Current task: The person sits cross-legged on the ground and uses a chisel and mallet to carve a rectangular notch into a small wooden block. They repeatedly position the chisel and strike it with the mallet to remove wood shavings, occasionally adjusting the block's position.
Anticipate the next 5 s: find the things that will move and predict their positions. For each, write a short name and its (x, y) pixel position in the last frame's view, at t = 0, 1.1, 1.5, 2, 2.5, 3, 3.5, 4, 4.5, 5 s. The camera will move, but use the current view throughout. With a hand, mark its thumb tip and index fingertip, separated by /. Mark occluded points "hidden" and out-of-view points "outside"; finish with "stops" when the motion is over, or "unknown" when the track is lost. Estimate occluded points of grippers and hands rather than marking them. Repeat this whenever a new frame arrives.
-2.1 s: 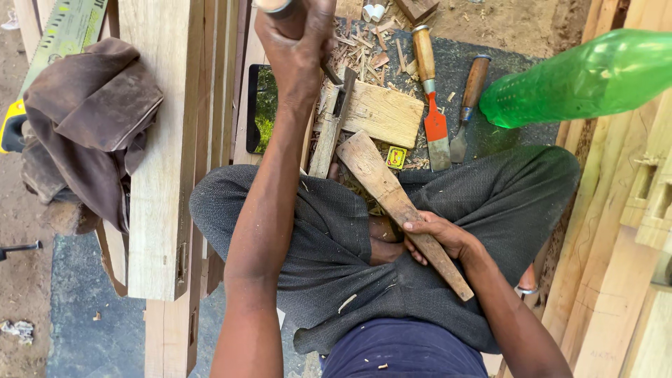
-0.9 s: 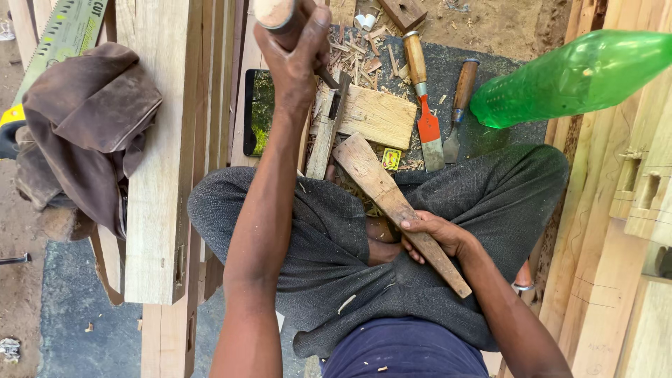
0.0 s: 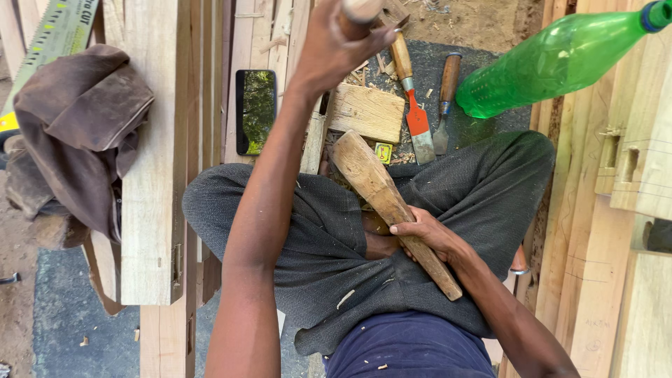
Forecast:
wooden-handled mortise chisel: (354, 27) (355, 31) (366, 52) (289, 35) (349, 61) (368, 73) (356, 56) (345, 43) (345, 47) (325, 39)
tapered wooden mallet: (391, 206) (597, 134) (595, 77) (593, 83) (626, 158) (465, 87) (585, 31) (644, 124) (545, 25) (411, 105)
left hand: (396, 33)/outside (386, 39)/outside (391, 60)/(387, 41) (327, 19)/(314, 10) (385, 64)/(372, 43) (395, 75)/(388, 54) (384, 63)/(377, 50) (377, 44)/(367, 42) (376, 46)/(363, 30) (373, 55)/(360, 26)
right hand: (393, 230)/(391, 216) (533, 181)/(539, 153) (490, 168)/(508, 123) (526, 145)/(549, 105) (649, 168)/(628, 131) (461, 167)/(491, 122) (490, 145)/(507, 108) (522, 145)/(556, 80) (470, 137)/(485, 88) (426, 161)/(447, 117)

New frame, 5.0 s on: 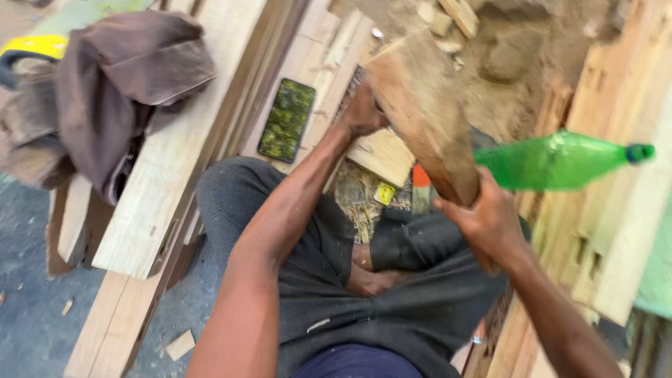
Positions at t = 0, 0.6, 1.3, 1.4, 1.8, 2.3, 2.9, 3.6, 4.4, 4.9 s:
wooden-handled mortise chisel: (382, 53) (366, 33) (403, 68) (417, 86) (396, 88) hidden hidden (368, 82) (364, 35) (344, 22)
tapered wooden mallet: (439, 136) (601, 168) (592, 229) (594, 232) (454, 135) (451, 126) (447, 121) (429, 132) (377, 230) (383, 230)
left hand: (412, 83)/(410, 55) (407, 38)/(386, 6) (438, 84)/(428, 73) (450, 101)/(442, 86) (427, 87)/(425, 56) (429, 97)/(428, 80) (424, 92)/(419, 82) (396, 81)/(392, 67) (403, 31)/(392, 25) outside/(370, 26)
right hand: (438, 189)/(466, 158) (537, 194)/(558, 173) (575, 233)/(598, 205) (596, 243)/(617, 204) (441, 199)/(472, 176) (436, 193)/(466, 166) (441, 182)/(473, 149) (417, 187)/(434, 161) (395, 256)/(376, 246) (400, 234)/(376, 246)

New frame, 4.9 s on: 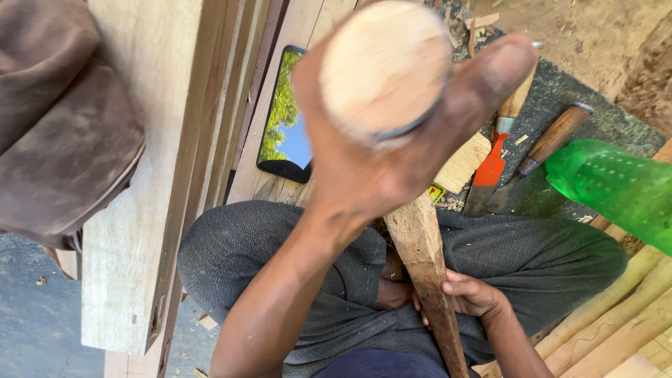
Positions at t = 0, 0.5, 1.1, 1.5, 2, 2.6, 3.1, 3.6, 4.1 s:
wooden-handled mortise chisel: (384, 105) (362, 95) (417, 137) (429, 196) (409, 179) (409, 173) (455, 144) (449, 149) (435, 141)
tapered wooden mallet: (425, 262) (418, 265) (417, 265) (414, 267) stops
left hand: (499, 76)/(454, 103) (440, 64)/(410, 75) (516, 145)/(461, 85) (529, 201)/(488, 158) (491, 191)/(451, 115) (489, 182)/(457, 132) (507, 191)/(487, 80) (503, 186)/(485, 117) (482, 181)/(467, 105)
right hand: (445, 284)/(414, 275) (439, 282)/(407, 276) (435, 280)/(406, 273) (429, 276)/(404, 278) (430, 277)/(406, 272) (430, 278)/(406, 271) (429, 284)/(405, 270) (417, 282)/(399, 268) (452, 309)/(492, 266)

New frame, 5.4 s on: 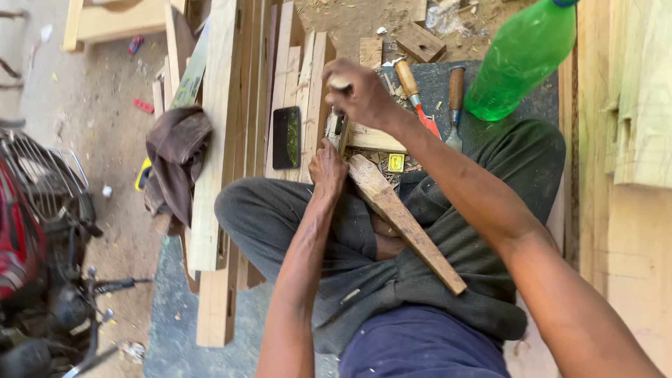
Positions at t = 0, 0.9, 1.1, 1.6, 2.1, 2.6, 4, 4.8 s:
wooden-handled mortise chisel: (338, 101) (364, 97) (355, 101) (366, 110) (431, 111) (452, 141) (455, 147) (429, 149)
narrow wooden block with rectangular notch: (335, 134) (333, 136) (333, 137) (334, 136) (336, 130) (345, 138) (349, 139) (343, 153)
left hand: (332, 158)/(327, 150) (331, 159)/(326, 148) (333, 164)/(326, 149) (333, 159)/(328, 148) (328, 160)/(324, 152) (342, 168)/(321, 139) (348, 153)/(336, 145) (297, 85)/(294, 82)
right hand: (327, 96)/(328, 84) (357, 78)/(362, 71) (335, 83)/(340, 86) (362, 99)/(367, 96) (452, 85)/(462, 90) (464, 117)/(473, 122) (458, 126)/(467, 130) (442, 113)/(446, 117)

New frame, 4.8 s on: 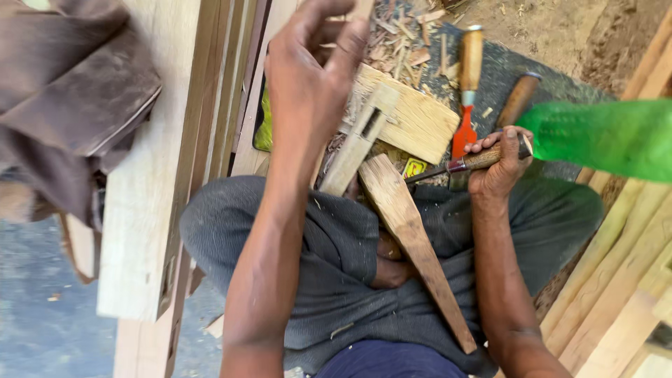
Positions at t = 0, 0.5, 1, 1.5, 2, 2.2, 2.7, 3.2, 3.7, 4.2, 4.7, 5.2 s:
wooden-handled mortise chisel: (468, 163) (462, 162) (462, 166) (464, 160) (505, 134) (414, 156) (363, 115) (344, 121) (401, 134) (396, 112) (429, 114) (388, 143)
tapered wooden mallet: (414, 242) (414, 242) (414, 242) (414, 242) (414, 242) (414, 242) (406, 252) (428, 257) (661, 368) (531, 217) (651, 365) outside
left hand: (356, 30)/(348, 11) (343, 61)/(340, 54) (343, 68)/(337, 63) (361, 67)/(352, 56) (460, 191)/(472, 93) (427, 157)/(402, 66) (410, 118)/(386, 94) (389, 118)/(378, 98) (439, 165)/(418, 104) (436, 126)/(424, 117) (470, 137)/(463, 112) (437, 156)/(418, 150)
right hand: (512, 128)/(510, 131) (485, 136)/(489, 127) (481, 140)/(482, 134) (482, 144)/(481, 134) (463, 148)/(509, 110) (379, 188)/(404, 114) (406, 269)/(427, 241) (420, 291)/(435, 254) (540, 326)/(606, 268) (497, 307)/(554, 257) (529, 337)/(580, 278) (545, 306)/(601, 253)

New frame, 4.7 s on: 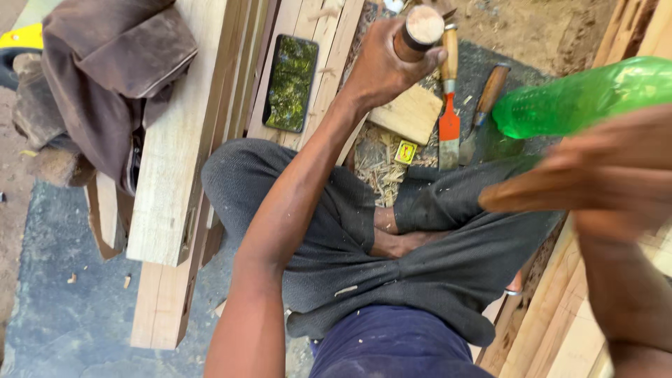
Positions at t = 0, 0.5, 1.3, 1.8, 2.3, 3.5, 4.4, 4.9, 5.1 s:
wooden-handled mortise chisel: (410, 46) (379, 71) (370, 64) outside outside (326, 31) hidden hidden (389, 38)
tapered wooden mallet: (598, 178) (628, 171) (471, 133) (414, 201) (412, 208) (400, 205) (448, 64) (454, 87) (467, 123)
left hand: (443, 58)/(435, 44) (419, 71)/(403, 78) (412, 59)/(398, 60) outside outside (343, 3)/(341, 2) (400, 49)/(386, 25) (422, 72)/(413, 39) (415, 48)/(403, 41)
right hand: (509, 190)/(538, 130) (518, 165)/(550, 114) (458, 198)/(466, 170) (410, 221)/(414, 204) (406, 222)/(409, 199) (401, 228)/(407, 202) (471, 152)/(508, 100) (465, 167)/(499, 107) (449, 187)/(464, 154)

